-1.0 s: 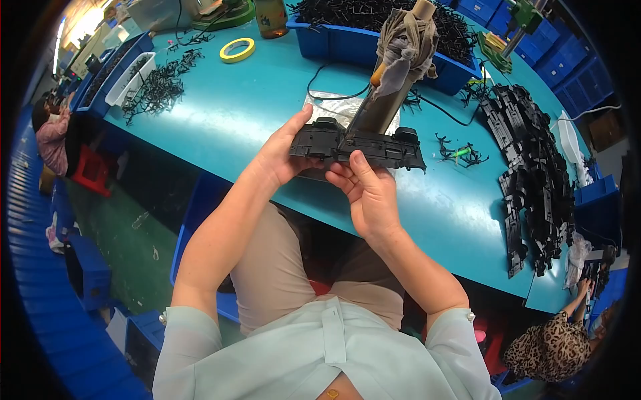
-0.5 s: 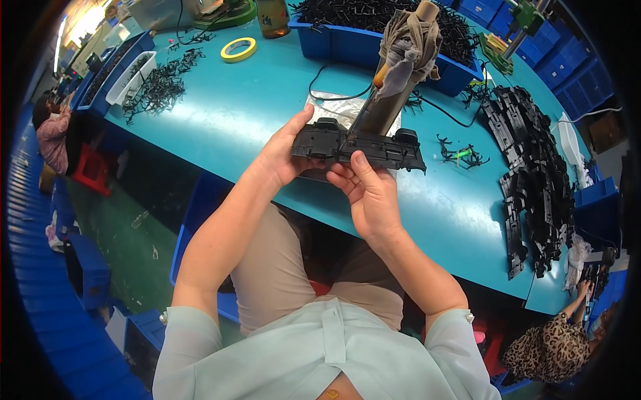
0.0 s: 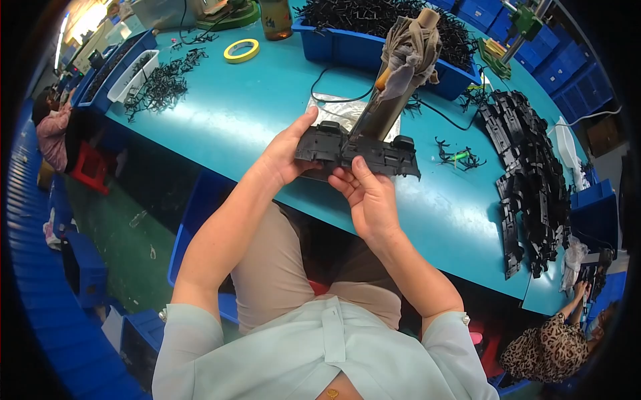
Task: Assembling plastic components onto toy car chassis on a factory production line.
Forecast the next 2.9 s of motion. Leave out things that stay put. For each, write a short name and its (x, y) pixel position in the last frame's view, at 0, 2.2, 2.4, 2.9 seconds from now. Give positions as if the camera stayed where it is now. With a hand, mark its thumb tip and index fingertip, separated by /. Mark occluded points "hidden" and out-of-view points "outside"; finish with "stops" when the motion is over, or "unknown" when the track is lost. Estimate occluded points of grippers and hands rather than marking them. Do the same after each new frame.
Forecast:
black plastic toy car chassis: (358, 153) (336, 286) (336, 286) (329, 280)
left hand: (313, 109)/(330, 124) (322, 252)/(328, 254) (322, 252)/(328, 253) (315, 248)/(318, 245)
right hand: (359, 157)/(350, 158) (347, 250)/(355, 245) (347, 250)/(355, 245) (338, 249)/(350, 232)

